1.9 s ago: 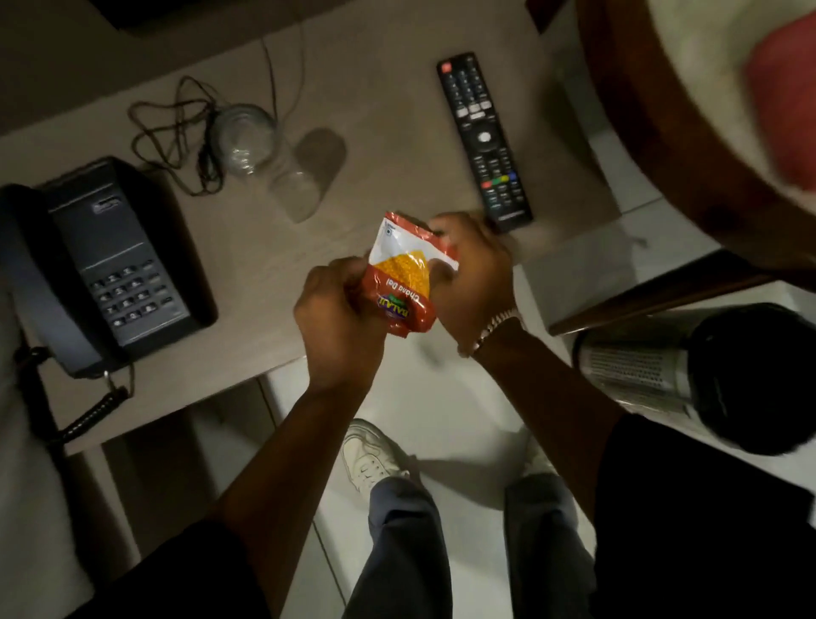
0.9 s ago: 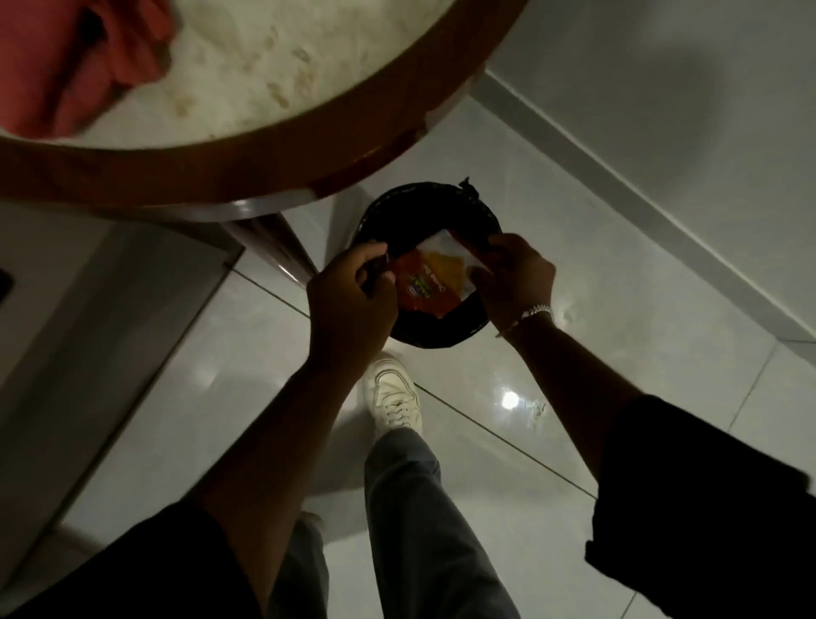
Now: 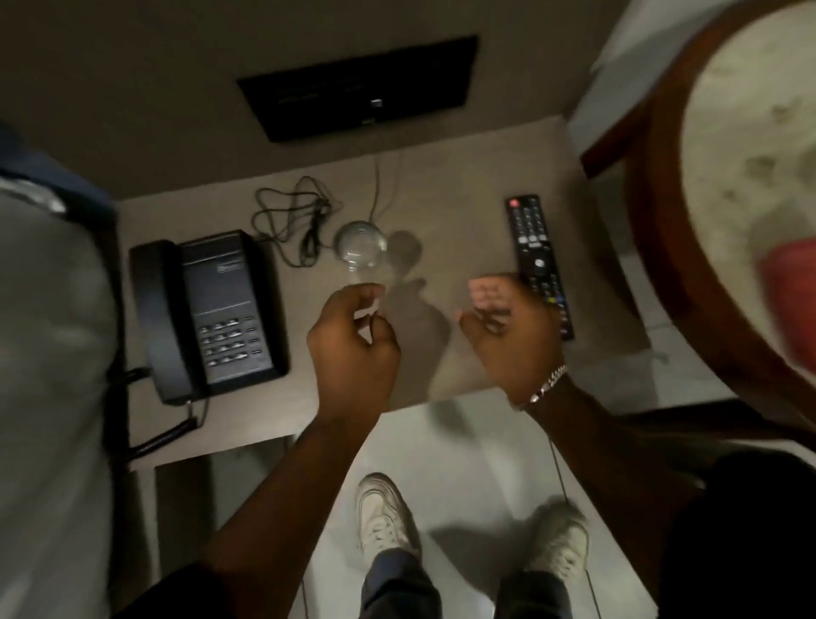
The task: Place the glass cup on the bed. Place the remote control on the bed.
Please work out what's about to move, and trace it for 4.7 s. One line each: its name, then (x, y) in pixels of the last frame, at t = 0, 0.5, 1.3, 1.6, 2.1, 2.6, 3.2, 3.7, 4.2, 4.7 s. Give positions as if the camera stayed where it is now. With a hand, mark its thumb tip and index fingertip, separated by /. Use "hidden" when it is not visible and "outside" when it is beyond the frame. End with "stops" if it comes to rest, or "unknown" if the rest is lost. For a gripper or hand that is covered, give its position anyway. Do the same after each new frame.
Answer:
clear glass cup: (363, 259) (365, 253) outside outside outside stops
black remote control: (539, 264) (539, 264) (539, 264) (539, 264) (539, 264) (539, 264) (535, 269) (505, 283) (198, 386) outside
left hand: (369, 315)/(375, 285) (377, 273)/(336, 229) unknown
right hand: (456, 310)/(465, 284) (378, 273)/(371, 232) outside outside outside outside (566, 267)/(563, 257) (536, 274)/(533, 255) (104, 436)/(49, 407) outside

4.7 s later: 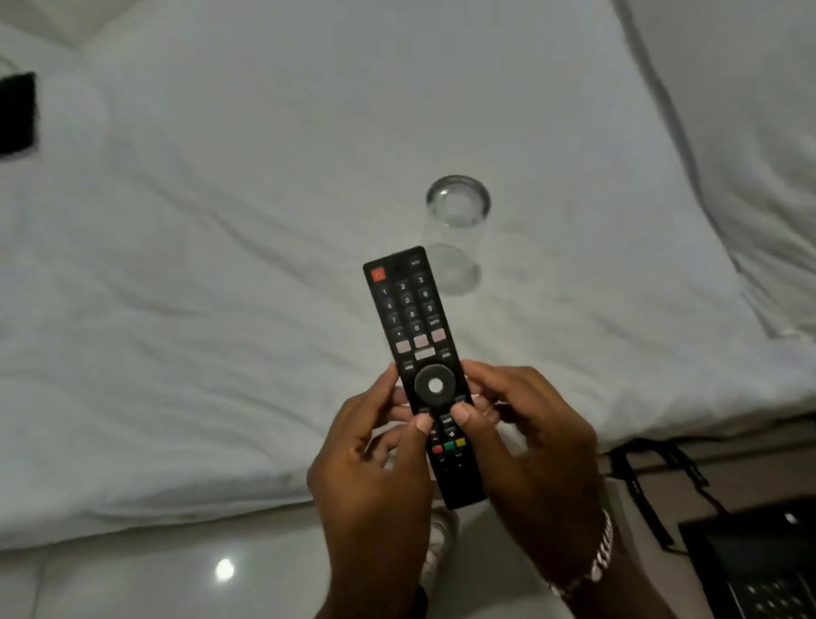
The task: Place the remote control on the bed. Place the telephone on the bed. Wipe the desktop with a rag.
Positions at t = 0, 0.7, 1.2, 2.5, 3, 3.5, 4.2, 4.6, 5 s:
black remote control: (432, 379) (335, 317) (335, 317) (335, 317) (335, 317) (335, 317) hidden hidden hidden
black corded telephone: (759, 568) (759, 568) (759, 568) (725, 267) (642, 232) (779, 315) hidden hidden hidden
left hand: (420, 422)/(402, 364) (460, 357)/(450, 332) outside (679, 234)/(664, 221) (600, 200)/(594, 209) outside outside outside outside
right hand: (466, 400)/(463, 367) (591, 431)/(595, 397) outside (787, 285)/(767, 235) (667, 249)/(651, 224) outside unknown

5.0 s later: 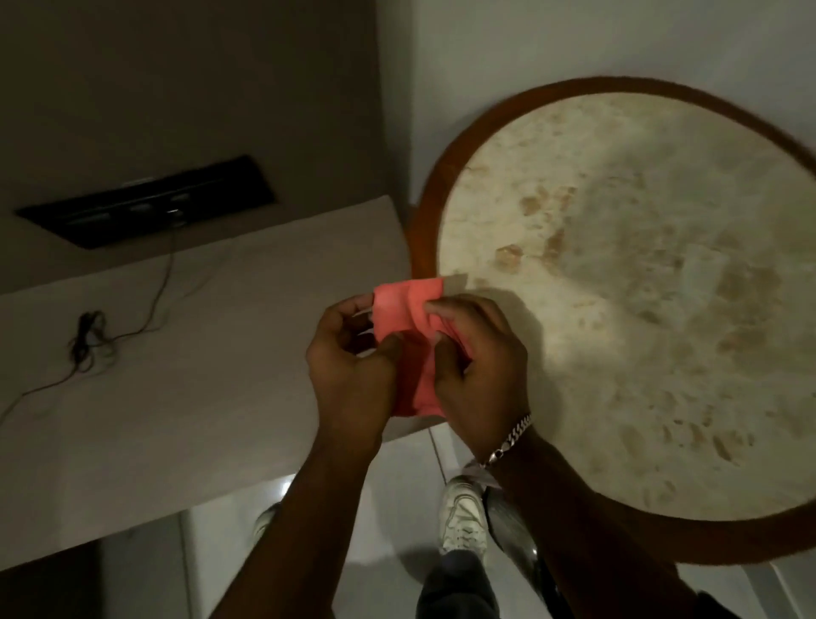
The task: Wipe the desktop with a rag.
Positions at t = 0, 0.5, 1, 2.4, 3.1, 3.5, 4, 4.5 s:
coral red rag: (418, 345) (189, 319) (183, 274) (336, 293) (221, 372) (71, 337) outside outside
left hand: (403, 337)/(376, 301) (184, 331)/(182, 299) (136, 314)/(126, 284) (257, 314)/(207, 281) (142, 388)/(97, 355) (39, 383)/outside (0, 424)/outside outside
right hand: (449, 340)/(435, 306) (239, 324)/(228, 296) (182, 297)/(193, 257) (328, 314)/(340, 272) (215, 390)/(224, 346) (102, 357)/(88, 318) outside outside

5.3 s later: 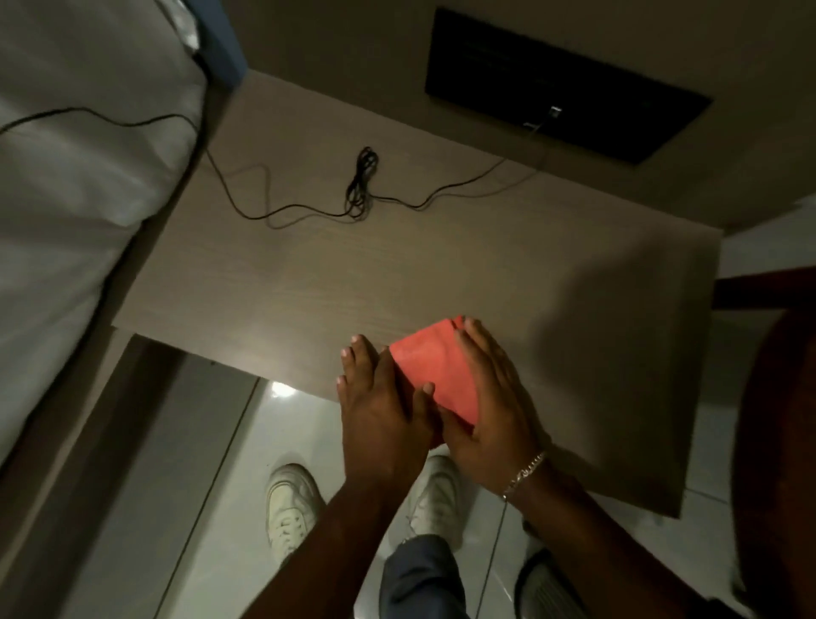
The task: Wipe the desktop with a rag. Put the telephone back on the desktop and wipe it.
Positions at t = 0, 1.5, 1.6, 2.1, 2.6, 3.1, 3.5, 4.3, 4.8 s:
black corded telephone: hidden outside outside outside outside outside outside (269, 164) (266, 170)
coral red rag: (440, 368) (45, 297) (101, 297) (242, 319) (215, 286) (215, 286) (215, 286) (215, 286) (229, 305)
left hand: (428, 380)/(396, 346) outside outside outside outside outside outside (209, 176)/(204, 116) (210, 204)/(198, 143)
right hand: (437, 400)/(469, 332) (67, 305)/(56, 267) (115, 308)/(113, 278) (234, 324)/(285, 283) outside outside outside (267, 223)/(287, 177) (257, 327)/(283, 292)

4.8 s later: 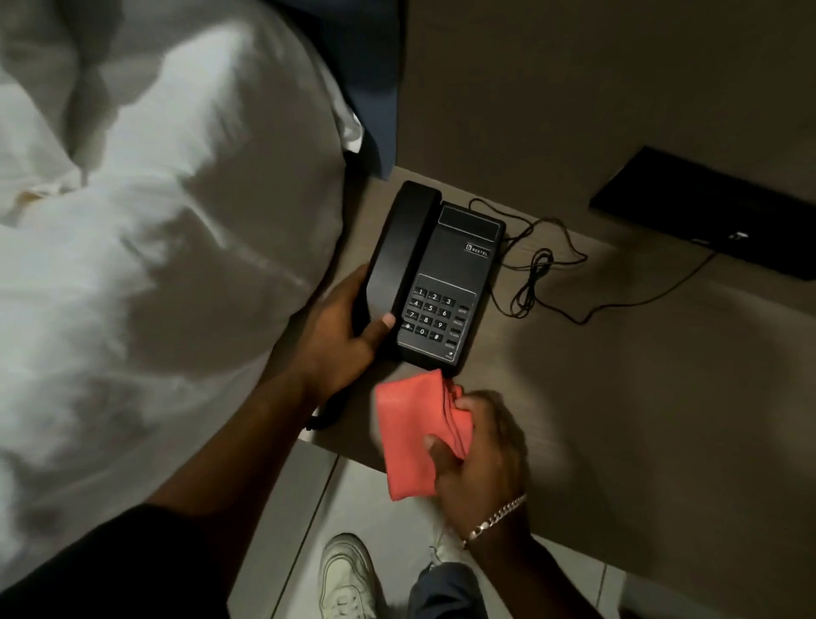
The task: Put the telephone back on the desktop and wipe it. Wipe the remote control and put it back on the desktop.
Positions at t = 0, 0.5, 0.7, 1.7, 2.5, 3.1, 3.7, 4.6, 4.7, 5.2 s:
black remote control: outside outside outside outside outside outside outside (725, 516) (767, 459) (792, 487)
coral red rag: (422, 431) (397, 229) (379, 241) (439, 285) outside hidden hidden outside outside outside
left hand: (393, 320)/(381, 260) (408, 353)/(344, 281) (406, 348)/(346, 282) (410, 349)/(345, 287) outside outside unknown
right hand: (434, 445)/(457, 407) (431, 233)/(436, 177) (360, 287)/(368, 225) (430, 310)/(435, 264) outside unknown

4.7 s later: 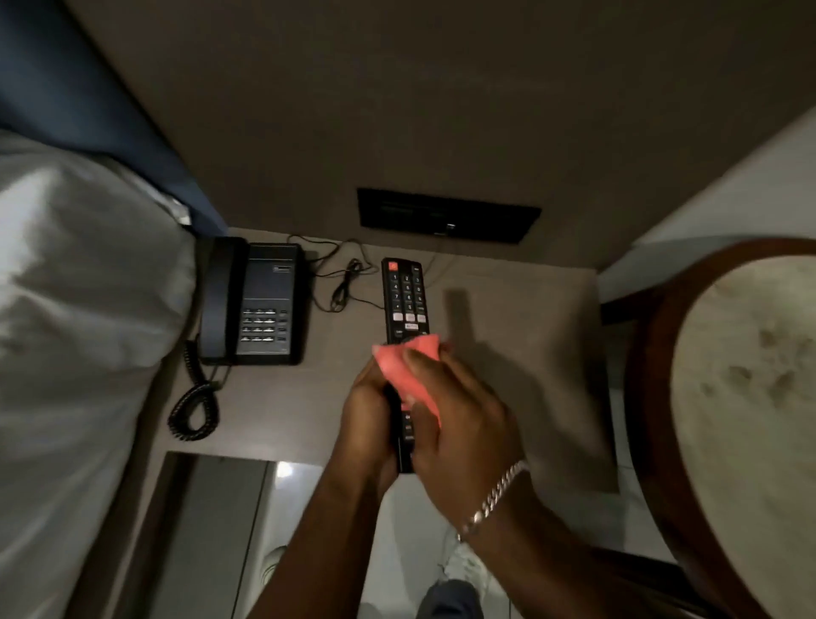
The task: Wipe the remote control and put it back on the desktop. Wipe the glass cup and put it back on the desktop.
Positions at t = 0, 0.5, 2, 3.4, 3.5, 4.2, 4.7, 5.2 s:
clear glass cup: outside outside outside outside (47, 392) (426, 376) (410, 336) (415, 346)
black remote control: (409, 357) (533, 384) hidden (537, 374) stops
coral red rag: (411, 370) (551, 422) outside outside (92, 388) (463, 367) (503, 386) (498, 391)
left hand: (390, 347)/(437, 353) (520, 372)/(539, 380) outside outside (9, 353)/(18, 304) (431, 333)/(428, 324) (435, 352)/(408, 305) (440, 361)/(413, 314)
right hand: (417, 402)/(404, 346) (554, 429)/(545, 404) outside outside (71, 359)/(40, 309) (455, 333)/(441, 331) (507, 359)/(506, 350) (503, 364)/(508, 345)

